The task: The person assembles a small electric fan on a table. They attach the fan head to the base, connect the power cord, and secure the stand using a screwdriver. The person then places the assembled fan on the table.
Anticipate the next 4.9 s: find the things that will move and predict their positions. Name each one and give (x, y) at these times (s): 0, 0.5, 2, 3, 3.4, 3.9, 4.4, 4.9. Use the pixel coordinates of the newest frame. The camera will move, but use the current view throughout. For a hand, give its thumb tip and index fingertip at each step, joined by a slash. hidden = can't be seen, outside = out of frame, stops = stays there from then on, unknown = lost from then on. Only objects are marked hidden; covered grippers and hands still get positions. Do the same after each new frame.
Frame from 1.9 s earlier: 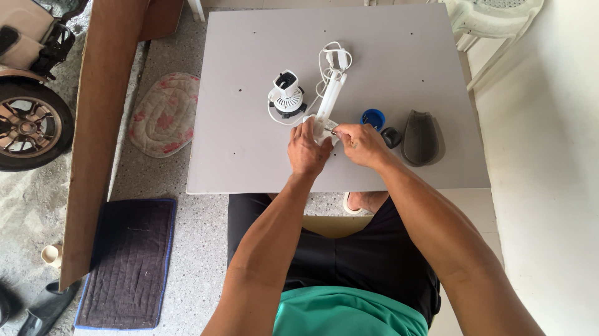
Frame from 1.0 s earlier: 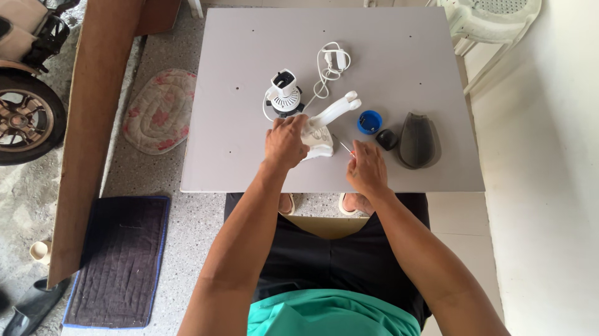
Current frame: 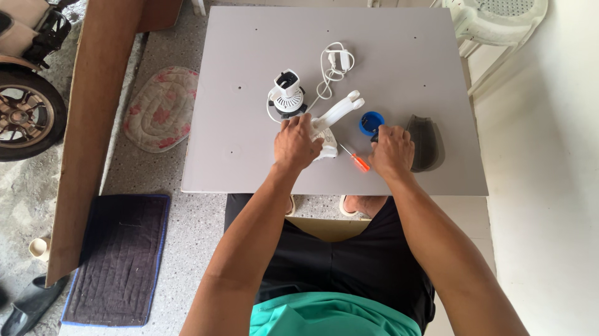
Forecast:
white fan clip base with arm: (324, 131) (326, 118) (397, 84) (386, 87) stops
small black plastic cover: (377, 135) (359, 147) (397, 113) (347, 128) (346, 120) stops
white and black fan motor head with cord: (288, 95) (288, 95) (288, 95) (289, 101) (295, 120) (305, 124) (302, 119) (301, 118)
left hand: (320, 142)/(309, 119) (326, 145)/(307, 126) (377, 116)/(369, 79) (286, 104)/(275, 83) (296, 116)/(299, 109) (306, 117)/(312, 114) (329, 125)/(319, 106) (332, 122)/(320, 104)
right hand: (373, 147)/(382, 132) (354, 151)/(362, 134) (389, 119)/(401, 102) (356, 121)/(348, 118) (360, 113)/(346, 109) (346, 125)/(352, 108) (339, 127)/(348, 106) (351, 122)/(350, 105)

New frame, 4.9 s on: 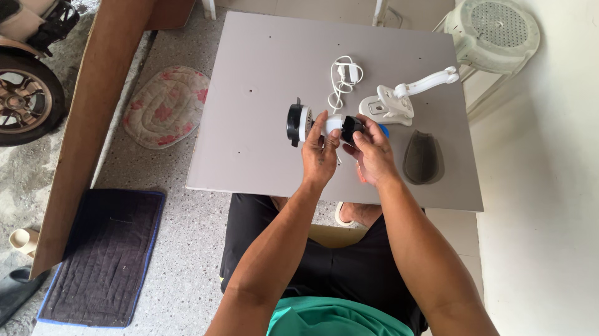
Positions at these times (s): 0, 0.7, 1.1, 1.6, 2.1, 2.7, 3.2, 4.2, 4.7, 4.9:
small black plastic cover: (352, 130) (351, 129) (352, 128) (350, 133) (347, 134) (345, 132) (343, 131) (333, 146) stops
left hand: (339, 132)/(328, 113) (340, 132)/(329, 113) (341, 132)/(330, 114) (339, 131)/(330, 118) (337, 133)/(329, 120) (333, 132)/(327, 118) (333, 133)/(325, 117) (322, 143)/(324, 128) (325, 148)/(328, 137) (328, 147)/(331, 136)
right hand: (356, 133)/(356, 116) (353, 134)/(356, 117) (350, 133)/(355, 117) (350, 136)/(353, 124) (349, 141)/(352, 128) (342, 138)/(348, 127) (341, 137)/(346, 122) (331, 158)/(333, 133) stops

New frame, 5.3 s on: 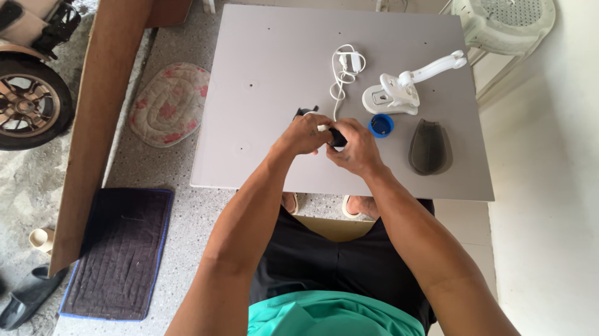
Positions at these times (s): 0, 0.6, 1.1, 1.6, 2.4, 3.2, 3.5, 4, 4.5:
orange-handled screwdriver: (361, 164) (361, 164) (361, 164) (361, 164) (361, 164) (361, 164) (361, 164) (361, 164) (372, 151)
small black plastic cover: (337, 138) (341, 128) (340, 125) (337, 126) (339, 124) (344, 119) stops
white and black fan motor head with cord: (310, 123) (314, 139) (322, 145) (321, 148) (323, 149) (308, 140) (303, 132) (299, 124) (308, 123)
left hand: (330, 138)/(333, 127) (326, 130)/(329, 119) (344, 144)/(329, 111) (341, 141)/(327, 121) (342, 132)/(327, 124) (320, 153)/(318, 121) (313, 152)/(325, 121) (315, 139)/(320, 111) (315, 116)/(307, 92)
right hand: (330, 146)/(334, 127) (327, 143)/(332, 119) (337, 122)/(334, 113) (336, 119)/(333, 115) (332, 120)/(337, 114) (336, 125)/(336, 115) (322, 139)/(321, 130) (361, 139)/(364, 138) (383, 138)/(387, 142)

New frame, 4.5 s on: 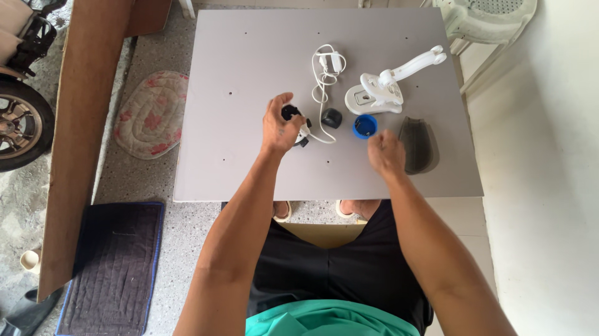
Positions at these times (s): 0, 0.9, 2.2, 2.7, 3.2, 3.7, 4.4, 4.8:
orange-handled screwdriver: (358, 154) (374, 130) (373, 140) (373, 139) (378, 132) (368, 143) (367, 147) (351, 147)
round blue cap: (365, 126) (358, 138) (359, 141) (359, 141) (358, 144) (357, 144) (355, 144) (351, 144)
left hand: (300, 119)/(291, 95) (356, 146)/(347, 137) (364, 158)/(347, 133) (364, 158)/(349, 133) (363, 163)/(349, 135) (358, 162)/(348, 132) (354, 160)/(349, 133) (348, 160)/(346, 132)
right hand: (372, 136)/(376, 140) (366, 135)/(367, 133) (376, 145)/(375, 144) (375, 144)/(374, 142) (374, 143)/(376, 137) (371, 150)/(363, 140) (363, 157)/(360, 150) (356, 155)/(352, 152)

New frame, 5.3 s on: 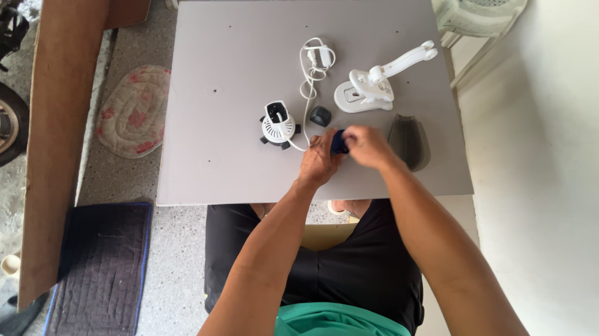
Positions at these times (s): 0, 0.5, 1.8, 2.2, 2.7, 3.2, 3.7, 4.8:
orange-handled screwdriver: (354, 138) (366, 132) hidden (356, 129) stops
round blue cap: (339, 142) (337, 141) (362, 138) (348, 146) hidden hidden hidden hidden
bunch of small screws: hidden hidden hidden (374, 142) (342, 139) (330, 152) (327, 154) (333, 158)
left hand: (342, 157)/(335, 128) (346, 153)/(329, 132) (363, 152)/(359, 118) (349, 158)/(338, 136) (320, 124)/(335, 121) (314, 136)/(325, 137) (311, 139)/(338, 134) (318, 138)/(344, 136)
right hand: (349, 139)/(345, 136) (364, 138)/(366, 127) (364, 127)/(352, 127) (386, 123)/(372, 126) (355, 121)/(339, 120) (341, 142)/(328, 133) (336, 154)/(334, 149) (336, 153)/(338, 153)

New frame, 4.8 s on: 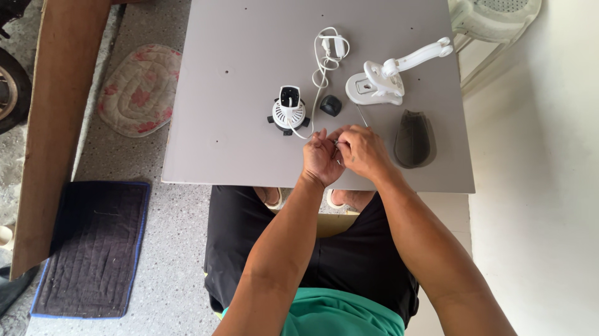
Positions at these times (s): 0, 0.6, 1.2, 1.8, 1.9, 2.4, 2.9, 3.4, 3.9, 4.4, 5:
orange-handled screwdriver: (364, 119) (364, 119) (364, 119) (364, 119) (364, 119) (364, 119) (364, 119) (370, 136) (366, 124) (346, 121) (312, 116)
bunch of small screws: (337, 149) (335, 143) (335, 138) (337, 141) (336, 139) (333, 141) (336, 136) hidden hidden hidden hidden
left hand: (323, 127)/(350, 128) (320, 125)/(346, 122) (317, 124)/(344, 119) (317, 125)/(346, 123) (318, 124)/(347, 122) (313, 124)/(342, 121) (315, 123)/(346, 122) (325, 136)/(333, 132) (328, 131)/(328, 138) (329, 130)/(332, 139) (296, 105)/(299, 123)
right hand: (342, 144)/(344, 144) (355, 126)/(358, 133) (338, 146)/(341, 143) (349, 138)/(353, 136) (337, 141)/(343, 139) (360, 132)/(365, 130) (336, 146)/(339, 143) (376, 125)/(379, 126) (369, 129)/(371, 133) (360, 117)/(360, 121) (304, 118)/(306, 113)

